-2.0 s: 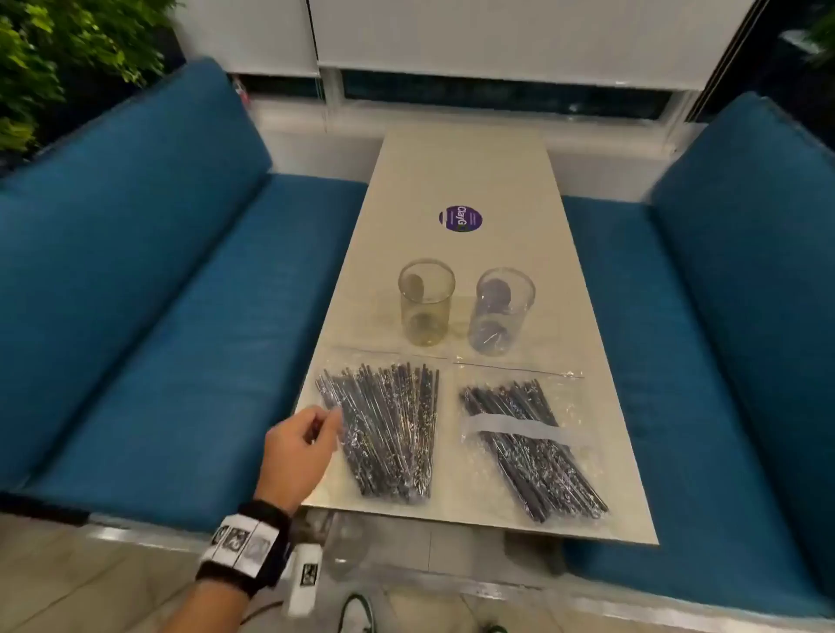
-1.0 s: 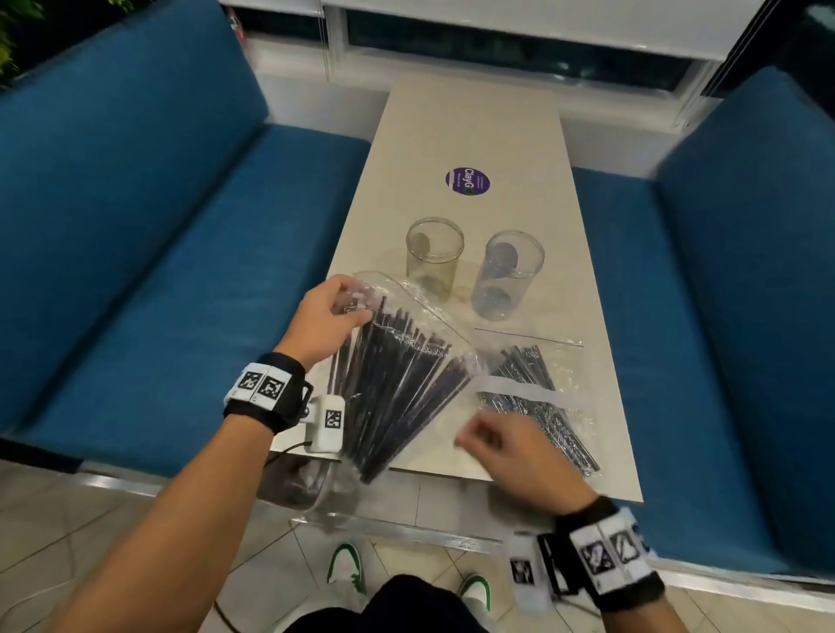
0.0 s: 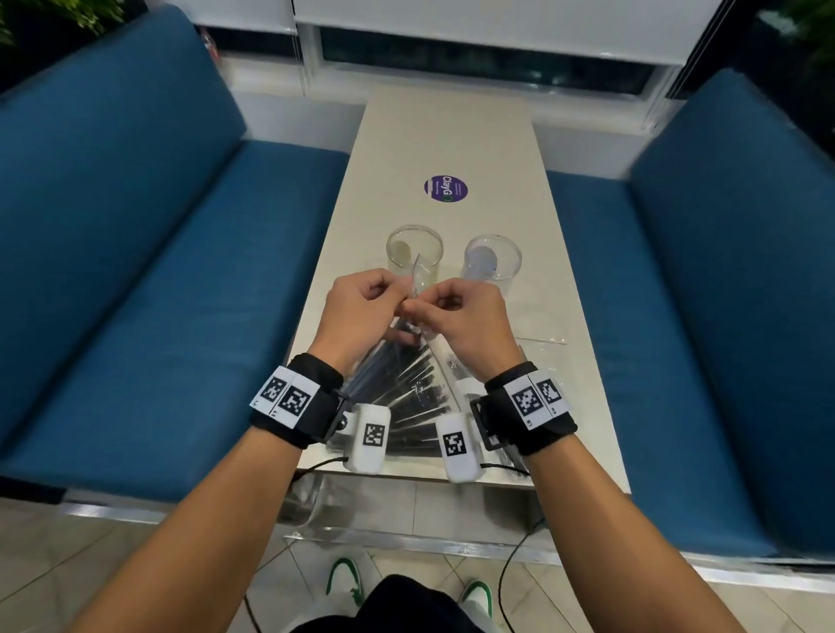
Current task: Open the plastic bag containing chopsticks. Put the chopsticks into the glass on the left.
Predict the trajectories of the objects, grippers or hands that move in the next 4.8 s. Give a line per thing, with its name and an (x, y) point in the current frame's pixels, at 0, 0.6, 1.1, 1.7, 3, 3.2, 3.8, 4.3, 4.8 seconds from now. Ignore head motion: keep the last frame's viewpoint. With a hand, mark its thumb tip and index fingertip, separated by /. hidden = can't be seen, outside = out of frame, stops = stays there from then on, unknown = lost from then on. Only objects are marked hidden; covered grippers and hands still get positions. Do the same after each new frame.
plain clear zip bag: (407, 372) (401, 367) (388, 357) (399, 339) (401, 332) (402, 334) (408, 333) (409, 323) (432, 308)
bunch of wrapped black chopsticks: (404, 394) (396, 389) (385, 370) (399, 350) (401, 345) (401, 354) (411, 353) (410, 346) (436, 332)
left hand: (407, 282)/(411, 300) (401, 275)/(408, 296) (385, 270)/(399, 287) (358, 284)/(373, 292) (367, 313)/(364, 316) (362, 290)/(371, 306) (366, 266)/(400, 285) (425, 316)/(430, 304) (459, 303)/(463, 297)
right hand: (406, 302)/(420, 305) (423, 282)/(415, 297) (408, 276)/(419, 287) (426, 288)/(440, 304) (407, 379)/(442, 296) (433, 361)/(446, 302) (409, 341)/(423, 325) (431, 293)/(404, 292) (474, 276)/(433, 271)

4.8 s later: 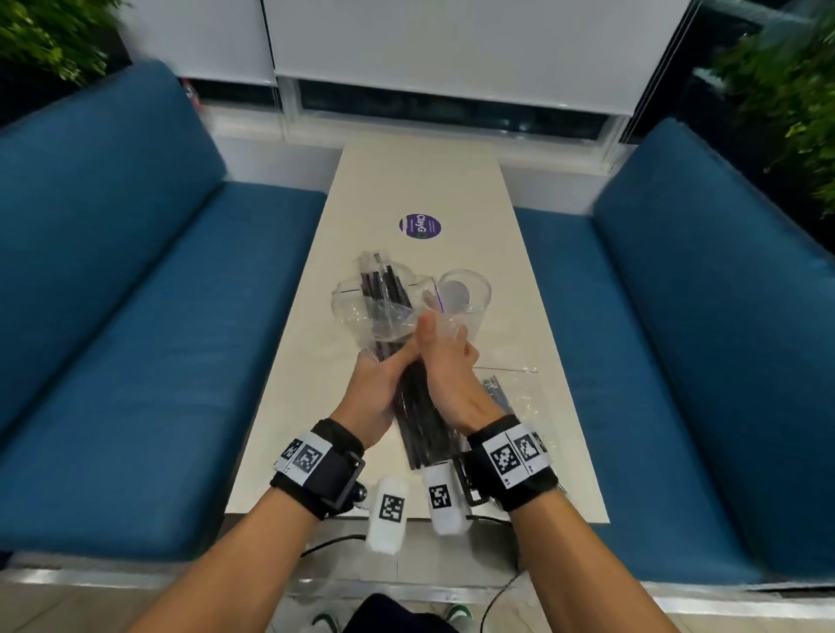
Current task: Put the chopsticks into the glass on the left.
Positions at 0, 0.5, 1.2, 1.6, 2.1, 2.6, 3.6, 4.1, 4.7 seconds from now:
plain clear zip bag: (402, 342) (397, 294) (435, 251) (414, 227) (405, 226) (415, 229) (419, 237) (416, 243) (441, 248)
bunch of wrapped black chopsticks: (407, 365) (402, 297) (438, 253) (419, 225) (409, 227) (421, 228) (422, 238) (413, 242) (443, 242)
left hand: (428, 337)/(433, 331) (384, 253)/(389, 256) (381, 266)/(417, 303) (396, 314)/(347, 269) (402, 299)/(365, 262) (406, 290)/(366, 260) (350, 235)/(376, 240) (377, 248)/(400, 241) (418, 320)/(364, 269)
right hand: (438, 312)/(402, 306) (450, 339)/(487, 292) (484, 232)/(498, 234) (450, 189)/(462, 184) (438, 186)/(445, 179) (454, 193)/(463, 187) (480, 219)/(485, 213) (438, 234)/(457, 226) (477, 222)/(484, 213)

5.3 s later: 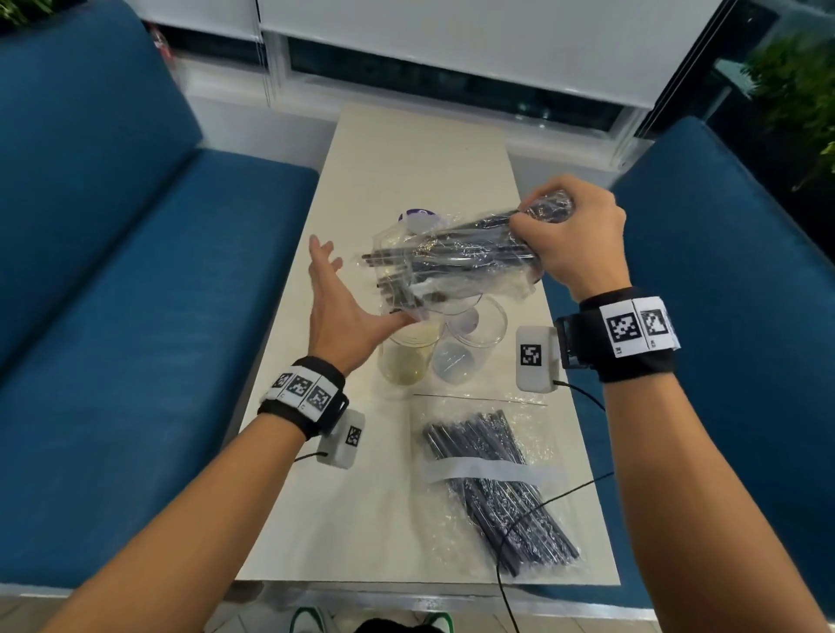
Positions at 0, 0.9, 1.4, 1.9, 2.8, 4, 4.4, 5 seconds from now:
plain clear zip bag: (463, 255) (452, 244) (480, 242) (464, 248) (412, 262) (420, 258) (451, 222) (389, 390)
bunch of wrapped black chopsticks: (467, 248) (444, 262) (473, 252) (455, 259) (413, 273) (404, 306) stops
left hand: (425, 312)/(320, 238) (455, 330)/(437, 266) (443, 338)/(391, 279) (432, 336)/(399, 294) (439, 333)/(419, 296) (434, 336)/(379, 290) (429, 337)/(378, 296) (390, 375)/(399, 356)
right hand: (519, 214)/(524, 204) (427, 235)/(446, 226) (475, 225)/(493, 223) (458, 232)/(472, 225) (382, 259)/(423, 224) (438, 254)/(444, 193) (484, 205)/(490, 167) (415, 376)/(414, 359)

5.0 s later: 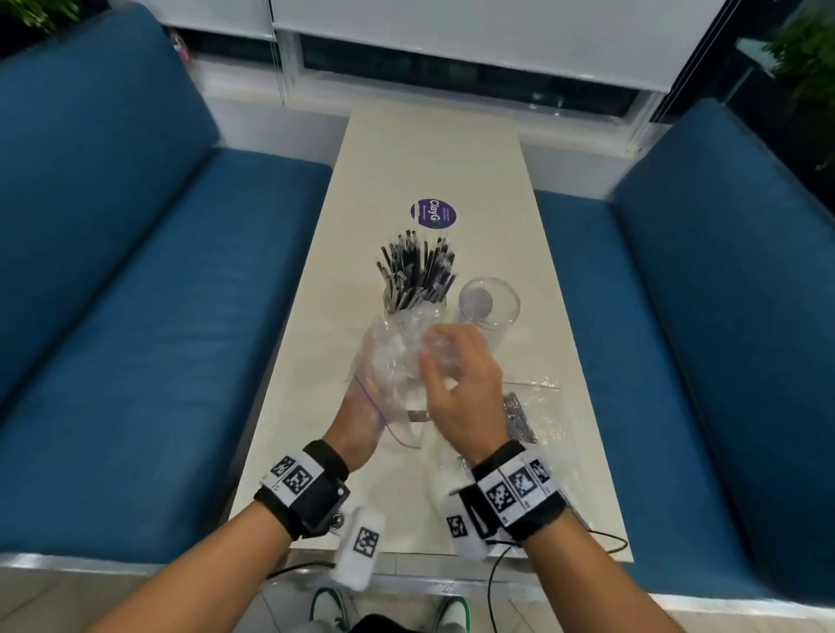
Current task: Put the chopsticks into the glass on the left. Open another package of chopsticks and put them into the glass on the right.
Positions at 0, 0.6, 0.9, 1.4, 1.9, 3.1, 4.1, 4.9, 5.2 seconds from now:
plain clear zip bag: (402, 365) (382, 397) (361, 399) (382, 413) (282, 415) stops
clear zip bag with white stripe: (528, 424) (528, 424) (528, 424) (498, 452) (520, 492) (520, 483) (502, 460) (508, 436) (510, 413)
bunch of wrapped black chopsticks: (518, 424) (518, 424) (518, 424) (492, 468) (521, 504) (524, 504) (500, 487) (498, 460) (509, 430)
left hand: (403, 350)/(411, 334) (375, 373)/(384, 363) (368, 404)/(356, 363) (371, 433)/(367, 398) (386, 414)/(355, 358) (483, 353)/(481, 361) (474, 339)/(480, 349) (493, 363)/(492, 379) (452, 359)/(463, 372)
right hand: (426, 351)/(426, 335) (387, 404)/(395, 394) (390, 423)/(393, 394) (483, 409)/(486, 380) (502, 404)/(510, 395) (474, 394)/(495, 403) (498, 352)/(507, 374) (503, 380)/(505, 385) (538, 372)/(532, 367)

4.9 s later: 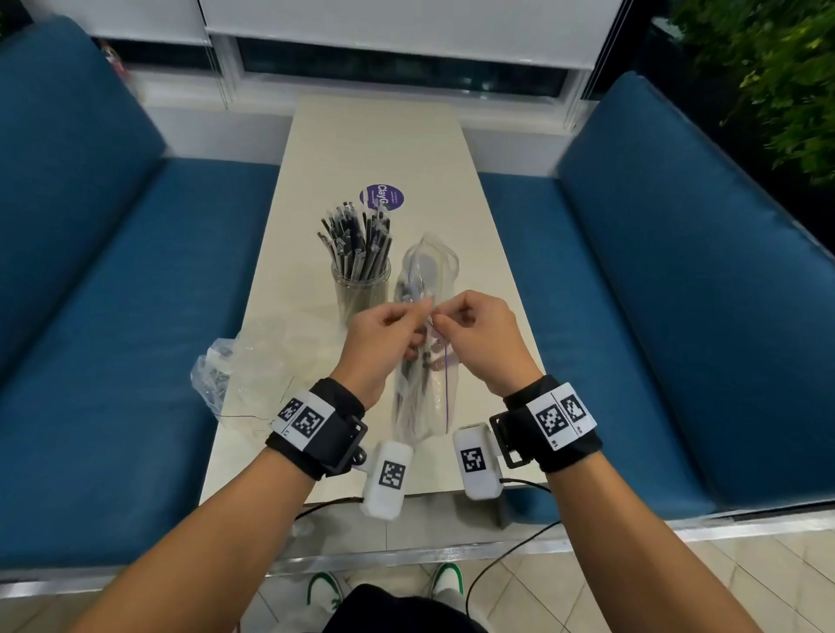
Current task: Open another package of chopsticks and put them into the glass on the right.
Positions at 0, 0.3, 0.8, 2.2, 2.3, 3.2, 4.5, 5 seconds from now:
clear zip bag with white stripe: (425, 346) (427, 328) (426, 336) (446, 346) (438, 344) (418, 276) (463, 209) (454, 217)
bunch of wrapped black chopsticks: (417, 365) (427, 342) (429, 356) (438, 362) (429, 362) (416, 286) (463, 218) (459, 230)
left hand: (423, 302)/(425, 319) (388, 306)/(396, 312) (405, 290)/(405, 304) (443, 297)/(450, 328) (450, 314)/(444, 307) (416, 232)/(405, 240) (434, 298)/(393, 271) (455, 294)/(400, 261)
right hand: (433, 317)/(435, 320) (465, 307)/(459, 304) (453, 337)/(438, 293) (441, 346)/(434, 325) (423, 345)/(417, 333) (463, 319)/(497, 291) (488, 162)/(495, 162) (466, 172)/(472, 168)

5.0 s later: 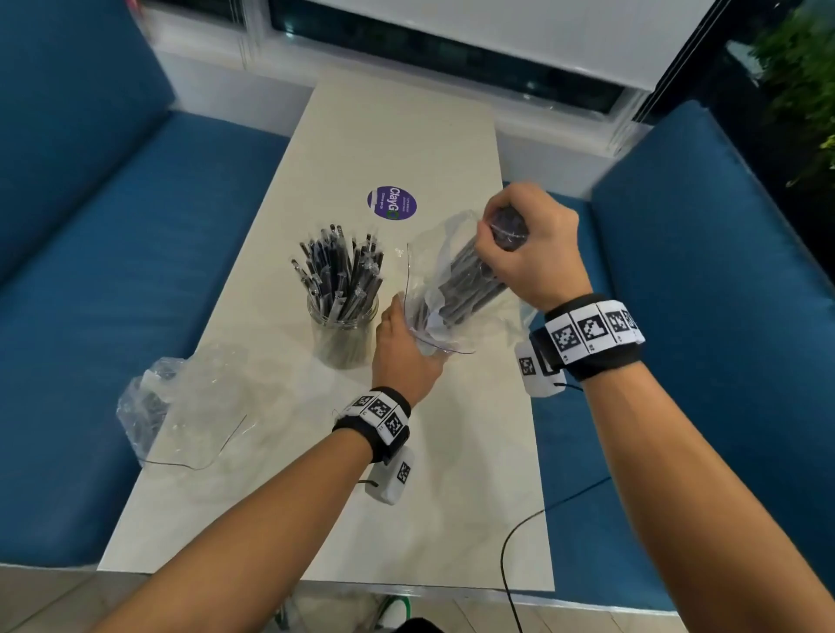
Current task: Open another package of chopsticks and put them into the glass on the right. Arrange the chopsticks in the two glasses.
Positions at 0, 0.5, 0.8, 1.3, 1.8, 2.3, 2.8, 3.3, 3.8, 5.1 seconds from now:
clear zip bag with white stripe: (459, 279) (452, 284) (453, 288) (459, 290) (583, 270) (455, 455) (370, 488) (388, 479) (406, 471) (406, 471)
bunch of wrapped black chopsticks: (467, 277) (446, 280) (442, 289) (432, 314) stops
left hand: (449, 349)/(393, 298) (454, 348)/(395, 297) (458, 348)/(399, 299) (455, 352)/(398, 301) (443, 375)/(383, 330) (422, 381)/(430, 365) (375, 431)/(386, 428) (371, 433)/(374, 419) (377, 408)/(382, 392) (371, 407)/(378, 358)
right hand: (484, 224)/(492, 220) (454, 259)/(449, 220) (450, 256)/(457, 224) (475, 246)/(487, 199) (703, 201)/(693, 181) (497, 388)/(485, 387) (355, 496)/(385, 419) (398, 475)/(393, 454) (407, 440)/(423, 401) (478, 352)/(468, 343)

